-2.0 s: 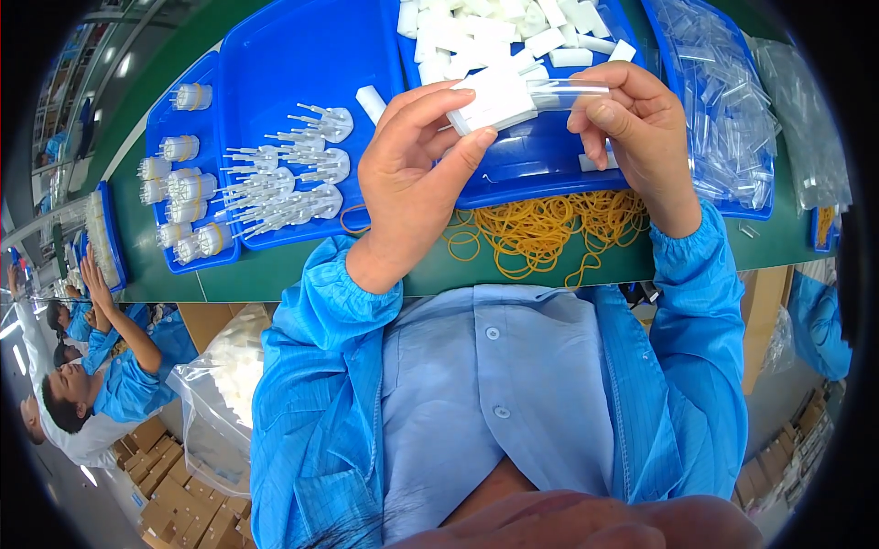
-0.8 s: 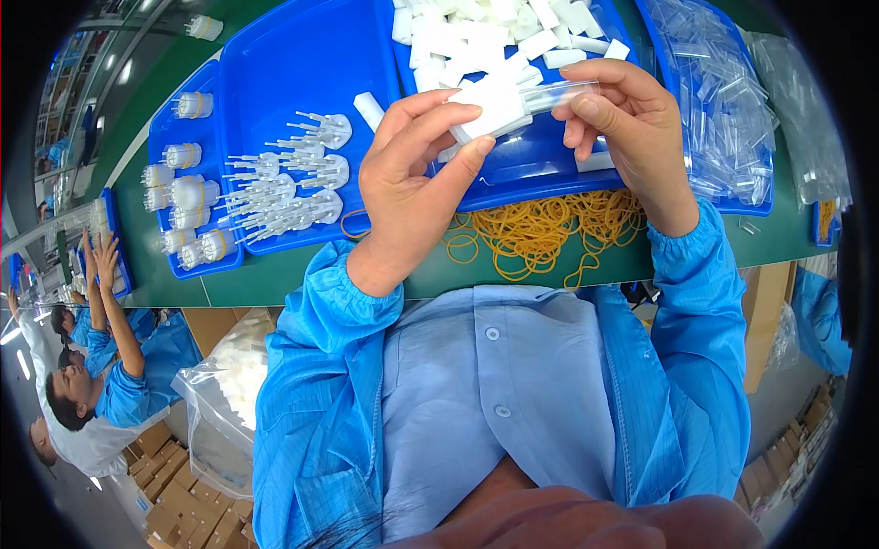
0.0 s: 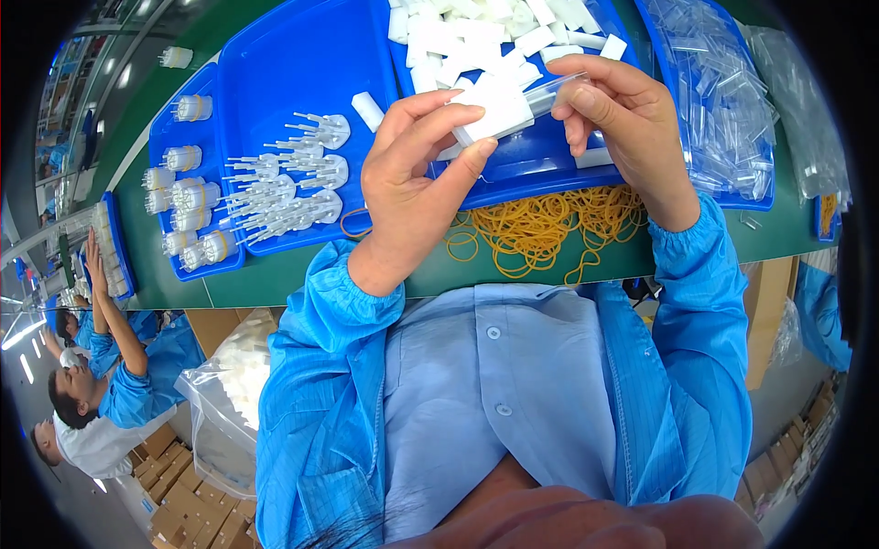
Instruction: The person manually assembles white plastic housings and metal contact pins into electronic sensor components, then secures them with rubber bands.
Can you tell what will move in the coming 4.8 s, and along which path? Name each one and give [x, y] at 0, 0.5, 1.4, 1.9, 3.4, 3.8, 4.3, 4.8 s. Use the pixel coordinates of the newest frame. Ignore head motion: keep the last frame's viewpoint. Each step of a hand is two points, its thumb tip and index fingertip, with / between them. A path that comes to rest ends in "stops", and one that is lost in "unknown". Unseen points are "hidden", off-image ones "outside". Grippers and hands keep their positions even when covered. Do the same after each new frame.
white plastic pronged housing assembly: [493, 111] [490, 113] [489, 117] [483, 116] [496, 133] [508, 139] [511, 130] [511, 132]
clear plastic sleeve: [551, 93] [555, 92] [546, 104] [537, 106] [504, 77] [516, 86] [531, 72] [528, 79]
left hand: [487, 150]/[481, 111] [486, 147]/[477, 108] [486, 143]/[474, 120] [488, 142]/[471, 125] [506, 139]/[501, 105] [507, 143]/[506, 109] [482, 127]/[497, 103] [486, 129]/[501, 104]
right hand: [576, 90]/[546, 67] [579, 91]/[554, 66] [570, 102]/[543, 80] [563, 102]/[534, 79] [506, 183]/[512, 51] [506, 173]/[500, 67] [511, 170]/[533, 47] [516, 170]/[535, 56]

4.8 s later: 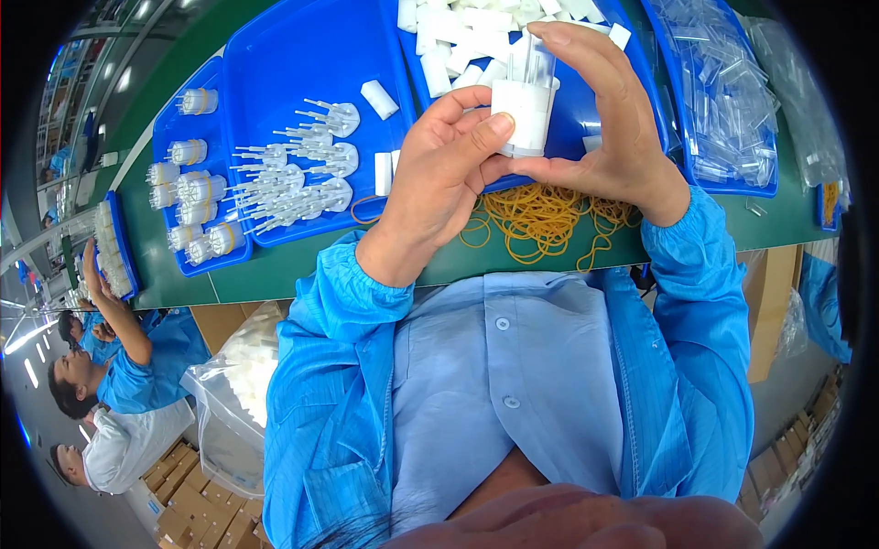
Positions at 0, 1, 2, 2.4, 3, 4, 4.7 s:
white plastic pronged housing assembly: [522, 115] [521, 107] [496, 99] [494, 106] [485, 99] stops
clear plastic sleeve: hidden hidden hidden [726, 99] [569, 59] [577, 62] [562, 85]
left hand: [497, 112]/[510, 90] [492, 109]/[509, 89] [496, 124]/[480, 80] [489, 122]/[475, 79] [481, 112]/[471, 71] [480, 114]/[469, 71] [493, 123]/[477, 72]
right hand: [527, 154]/[545, 38] [521, 156]/[530, 91] [711, 116]/[725, 102] [730, 87]/[730, 70] [603, 50]/[570, 42] [610, 67]/[590, 40] [584, 95]/[575, 58]

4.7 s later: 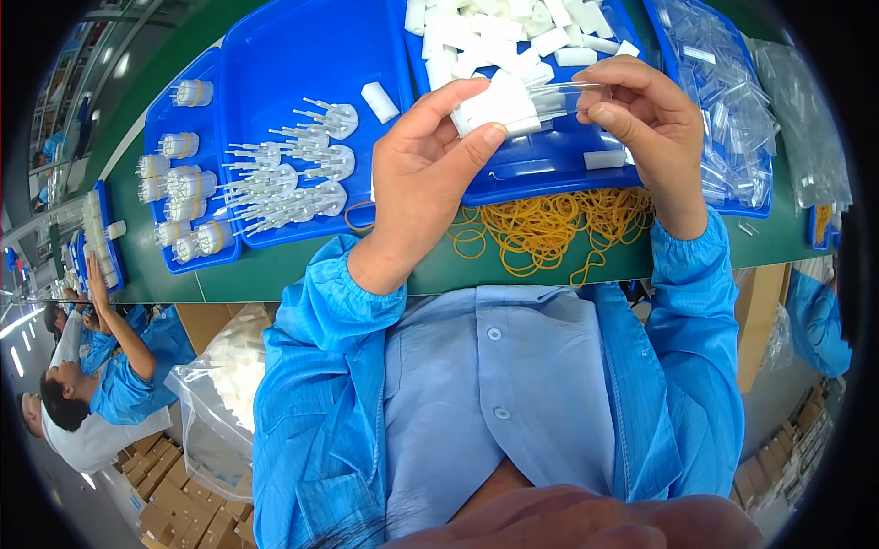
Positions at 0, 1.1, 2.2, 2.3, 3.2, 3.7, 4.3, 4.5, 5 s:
white plastic pronged housing assembly: [497, 108] [497, 112] [488, 120] [490, 119] [538, 144] [533, 140] [524, 125] [527, 122] [514, 117]
clear plastic sleeve: [571, 100] [563, 99] [544, 110] [545, 109] [567, 91] [582, 98] [549, 79] [550, 78] [541, 74]
left hand: [500, 134]/[486, 81] [502, 135]/[495, 94] [502, 127]/[497, 110] [501, 129]/[495, 103] [533, 162]/[527, 108] [534, 162]/[523, 106] [527, 154]/[506, 99] [513, 138]/[500, 105] [490, 122]/[497, 111]
right hand: [593, 111]/[586, 73] [585, 116]/[576, 75] [574, 122]/[568, 87] [574, 120]/[564, 84] [600, 96]/[589, 54] [665, 158]/[661, 130] [530, 168]/[550, 46] [524, 156]/[548, 42] [523, 154]/[552, 48]

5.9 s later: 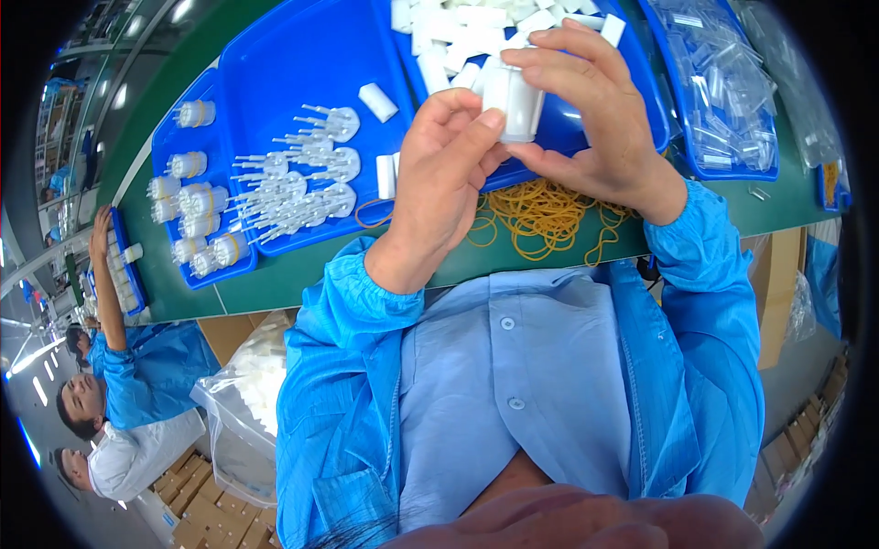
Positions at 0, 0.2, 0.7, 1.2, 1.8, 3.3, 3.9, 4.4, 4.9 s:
white plastic pronged housing assembly: [512, 102] [477, 111] [465, 84] [481, 97] stops
clear plastic sleeve: hidden hidden [674, 46] [595, 53] [576, 59] [553, 78] [549, 81] stops
left hand: [481, 113]/[490, 96] [454, 118]/[455, 92] [445, 101]/[435, 66] [481, 118]/[468, 78] [488, 129]/[472, 83] [493, 125]/[472, 76] [490, 134]/[499, 107] [493, 129]/[488, 96] [493, 129]/[490, 92]
right hand: [530, 119]/[525, 68] [519, 130]/[511, 76] [669, 53]/[673, 36] [619, 61]/[589, 29] [610, 62]/[569, 36] [572, 93]/[547, 58] [567, 89]/[541, 57] [571, 94]/[544, 66] [576, 69]/[536, 56]

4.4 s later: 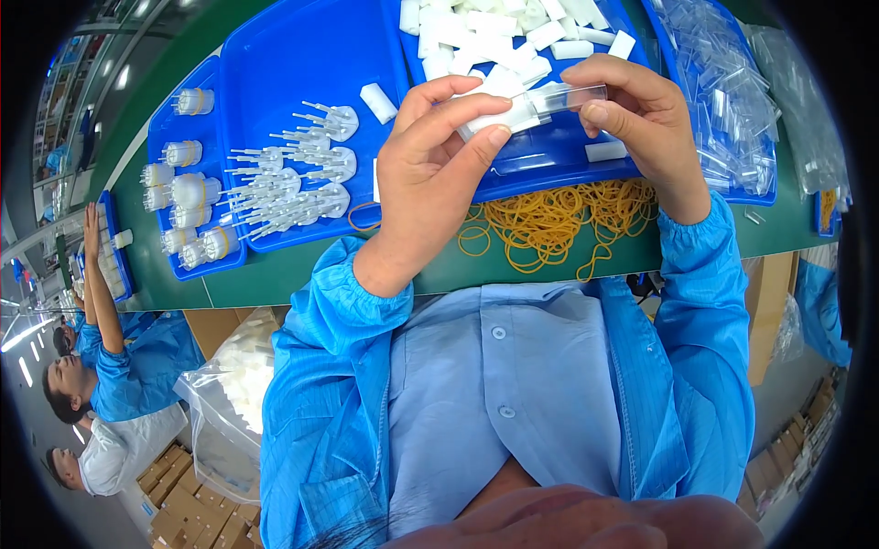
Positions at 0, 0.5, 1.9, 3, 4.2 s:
white plastic pronged housing assembly: [500, 108] [500, 109] [510, 127] [518, 130] [464, 104]
clear plastic sleeve: [567, 97] [562, 93] [527, 77] [534, 76] hidden
left hand: [505, 137]/[503, 103] [504, 137]/[505, 99] [523, 139]/[524, 104] [495, 119]/[513, 97] [464, 116]/[437, 73]
right hand: [587, 109]/[563, 78] [596, 85]/[555, 67] [514, 174]/[514, 38] [517, 151]/[531, 35] [704, 61]/[705, 46]

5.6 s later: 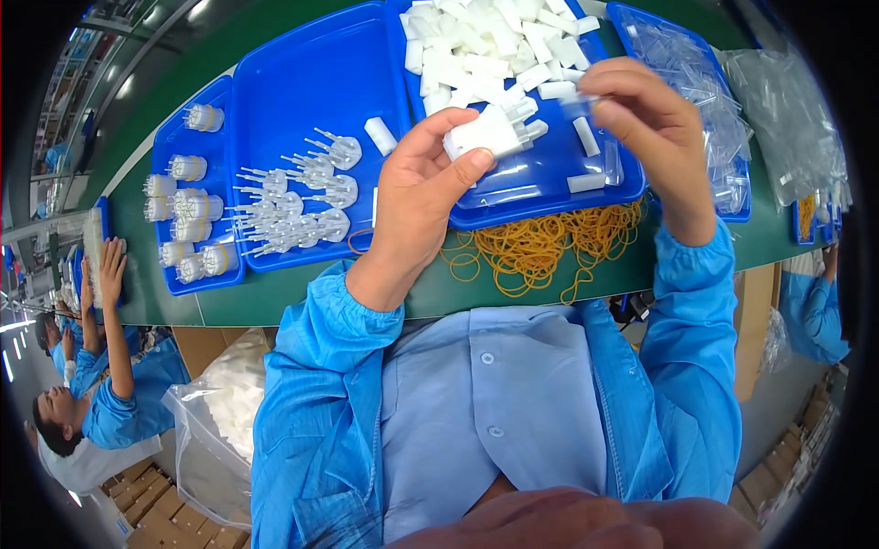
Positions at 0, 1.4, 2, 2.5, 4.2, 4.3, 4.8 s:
clear plastic sleeve: [580, 104] [573, 101] [578, 113] [564, 127] [550, 133] [550, 134] [556, 140]
right hand: [605, 107]/[593, 67] [589, 107]/[568, 83] [613, 100]/[588, 86] [578, 124]/[559, 105] [563, 133]/[540, 116] [565, 137]/[540, 117] [572, 140]/[548, 128]

